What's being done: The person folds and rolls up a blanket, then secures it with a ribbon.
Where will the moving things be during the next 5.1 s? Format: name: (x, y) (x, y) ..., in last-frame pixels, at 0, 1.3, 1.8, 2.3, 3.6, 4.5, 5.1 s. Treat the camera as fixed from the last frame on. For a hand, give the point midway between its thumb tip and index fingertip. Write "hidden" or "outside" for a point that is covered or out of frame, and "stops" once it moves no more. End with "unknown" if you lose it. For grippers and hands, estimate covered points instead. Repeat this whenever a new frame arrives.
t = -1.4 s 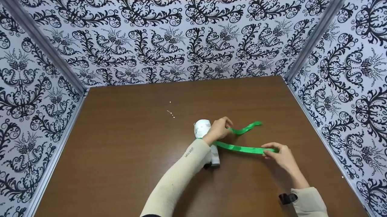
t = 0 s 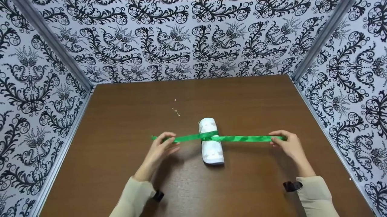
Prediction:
left hand: (177, 139) (204, 139) (203, 142) (205, 140) (211, 139) stops
right hand: (273, 137) (221, 140) (224, 140) (224, 139) (229, 126) (231, 111) (247, 110)

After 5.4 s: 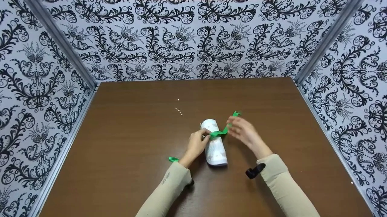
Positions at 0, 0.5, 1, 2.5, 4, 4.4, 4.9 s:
left hand: (212, 136) (212, 137) (212, 136) (213, 138) (214, 138) (214, 137) (203, 142)
right hand: (232, 121) (219, 135) (217, 136) (223, 138) (230, 139) (233, 136) (246, 136)

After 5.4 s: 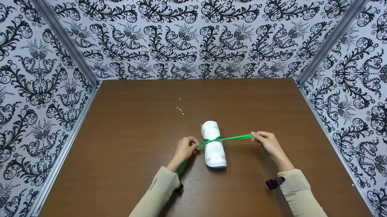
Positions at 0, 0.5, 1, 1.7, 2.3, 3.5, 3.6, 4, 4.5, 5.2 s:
left hand: (199, 146) (199, 145) (198, 145) (196, 144) (198, 146) (204, 139) (205, 138) (209, 137) stops
right hand: (253, 138) (254, 139) (254, 140) (255, 142) (252, 143) (218, 144) (216, 143) (209, 141) (213, 137) (215, 138)

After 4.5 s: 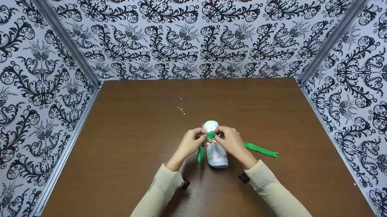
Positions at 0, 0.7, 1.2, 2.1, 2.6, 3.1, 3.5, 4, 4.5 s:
right hand: (215, 137) (217, 137) (222, 139) (229, 134) (214, 116) (192, 115) (188, 115) (178, 117) (185, 128)

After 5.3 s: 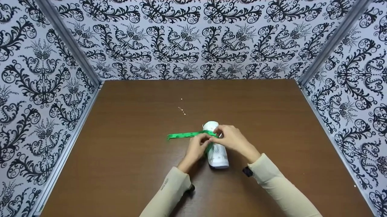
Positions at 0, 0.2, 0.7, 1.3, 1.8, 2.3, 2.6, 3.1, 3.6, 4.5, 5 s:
green satin ribbon: (210, 135) (211, 136) (211, 135) (211, 138) (210, 137) (210, 138) (210, 138) (210, 140) stops
left hand: (214, 141) (213, 141) (214, 141) (208, 136) (203, 134) (206, 139) (204, 141) (197, 142) (188, 150) (204, 165) (216, 155)

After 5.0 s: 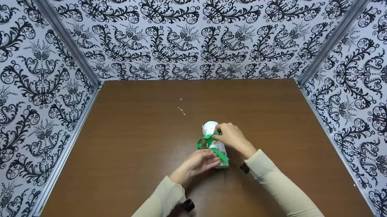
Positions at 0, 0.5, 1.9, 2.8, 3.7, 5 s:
left hand: (216, 155) (219, 149) (213, 139) (206, 139) (209, 141) (209, 143)
right hand: (214, 138) (215, 138) (214, 140) (224, 147) (213, 138) (215, 144)

